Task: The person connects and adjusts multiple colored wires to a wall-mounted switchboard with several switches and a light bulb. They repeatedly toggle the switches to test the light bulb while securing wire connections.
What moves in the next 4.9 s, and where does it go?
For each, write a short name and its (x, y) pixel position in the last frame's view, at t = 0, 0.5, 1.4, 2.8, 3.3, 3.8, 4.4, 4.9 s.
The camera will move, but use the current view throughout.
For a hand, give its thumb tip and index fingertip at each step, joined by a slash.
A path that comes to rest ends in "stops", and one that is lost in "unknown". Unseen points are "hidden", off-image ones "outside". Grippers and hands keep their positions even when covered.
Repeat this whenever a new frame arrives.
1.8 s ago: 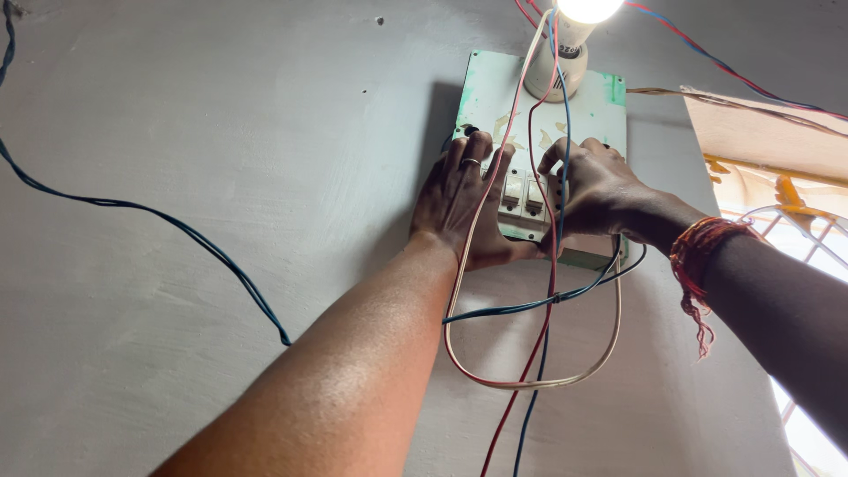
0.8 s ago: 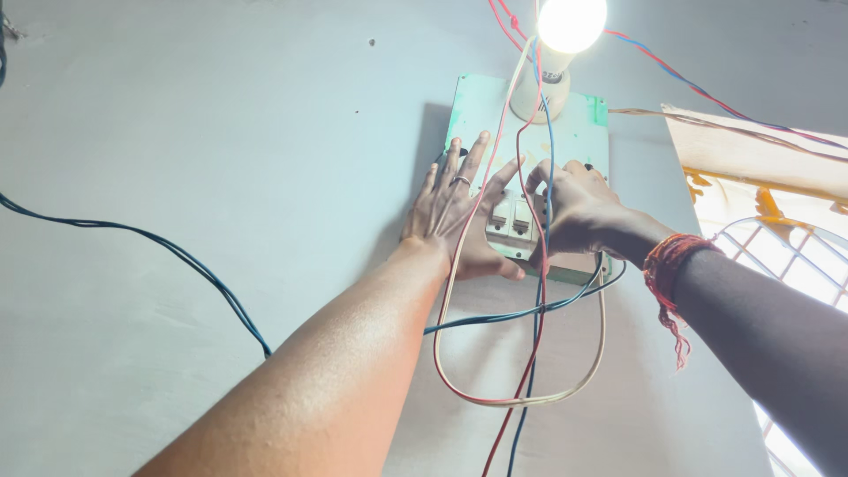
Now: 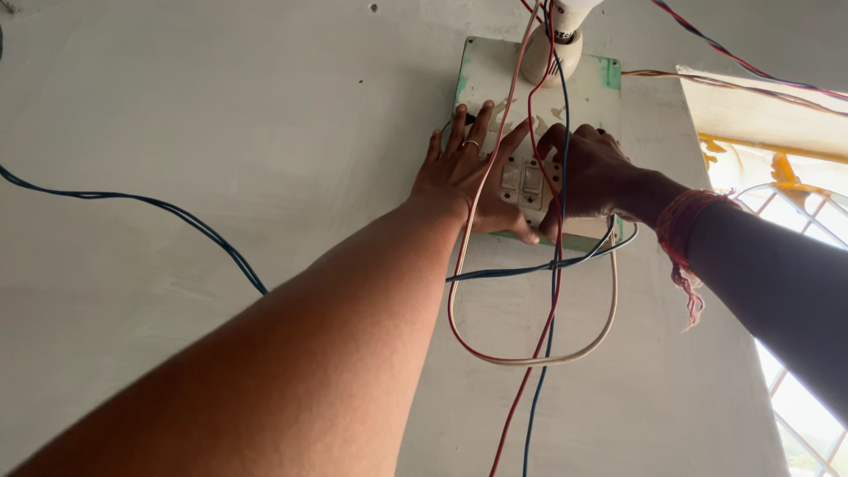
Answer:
left hand: (527, 253)/(524, 120) (516, 255)/(527, 121) (510, 254)/(524, 118) (503, 253)/(520, 111) (500, 253)/(517, 109) (497, 251)/(519, 111) (487, 253)/(524, 112) (511, 257)/(523, 106)

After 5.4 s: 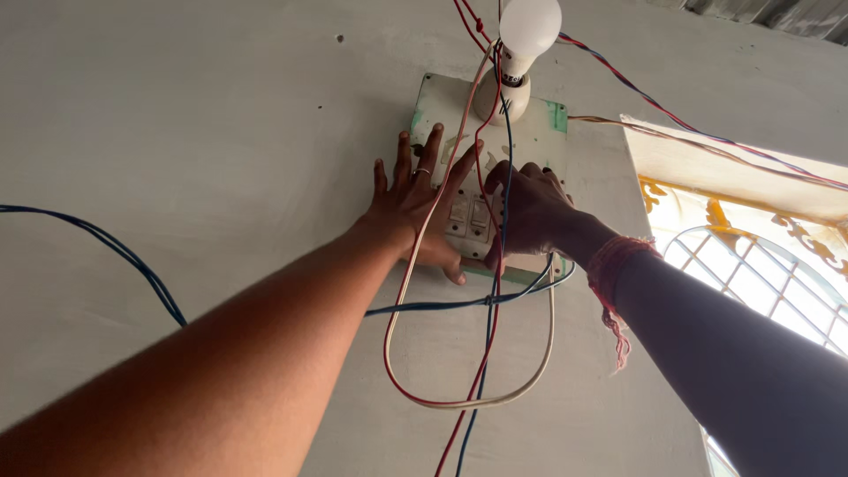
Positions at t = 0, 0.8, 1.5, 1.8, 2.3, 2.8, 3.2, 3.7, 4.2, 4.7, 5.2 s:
left hand: (453, 286)/(476, 140) (468, 291)/(478, 147) (483, 287)/(481, 149) (479, 284)/(478, 150) (486, 270)/(472, 160) (484, 242)/(457, 158) (477, 244)/(435, 160) (489, 237)/(434, 162) (489, 238)/(443, 162) (487, 238)/(443, 171) (496, 235)/(441, 171)

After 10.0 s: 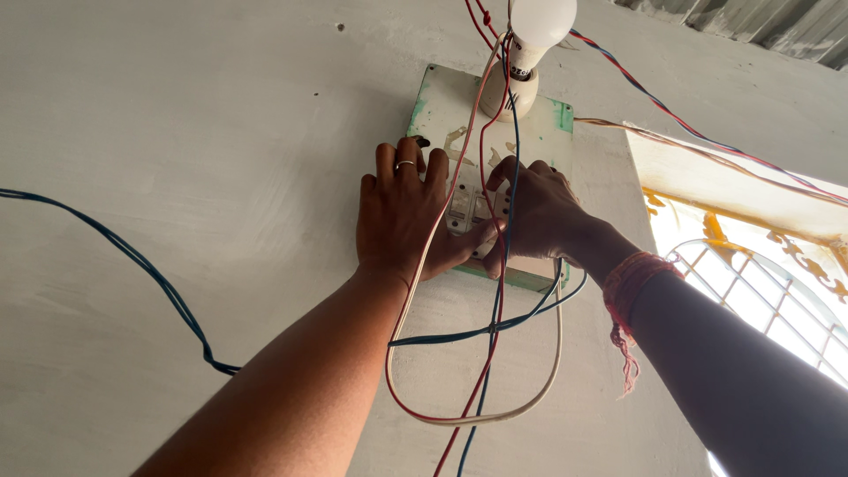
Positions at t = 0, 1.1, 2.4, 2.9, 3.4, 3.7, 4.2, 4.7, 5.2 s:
left hand: (496, 235)/(433, 165) (496, 236)/(433, 168) (430, 169)/(404, 145) (420, 181)/(389, 180) (418, 179)/(385, 176) (415, 184)/(384, 184) stops

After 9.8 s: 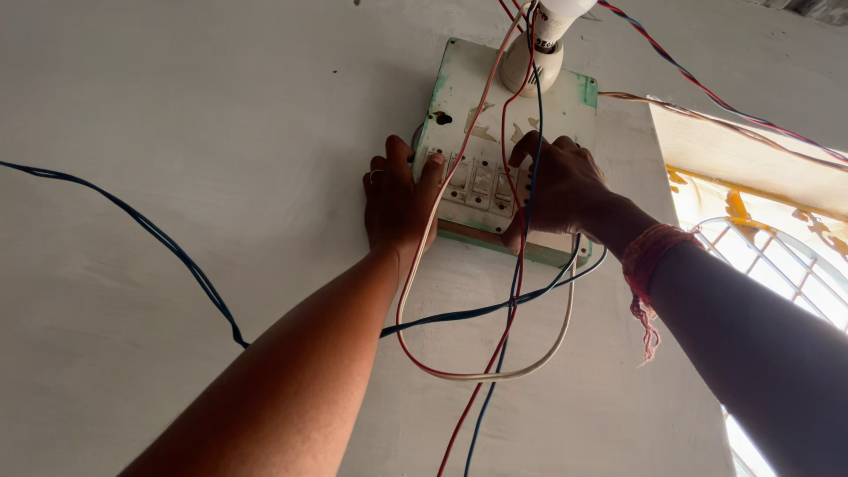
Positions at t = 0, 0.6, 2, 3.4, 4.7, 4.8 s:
right hand: (514, 251)/(515, 165) (513, 251)/(516, 165) (499, 236)/(517, 161) (565, 239)/(591, 187) (544, 231)/(596, 180) (545, 229)/(596, 178)

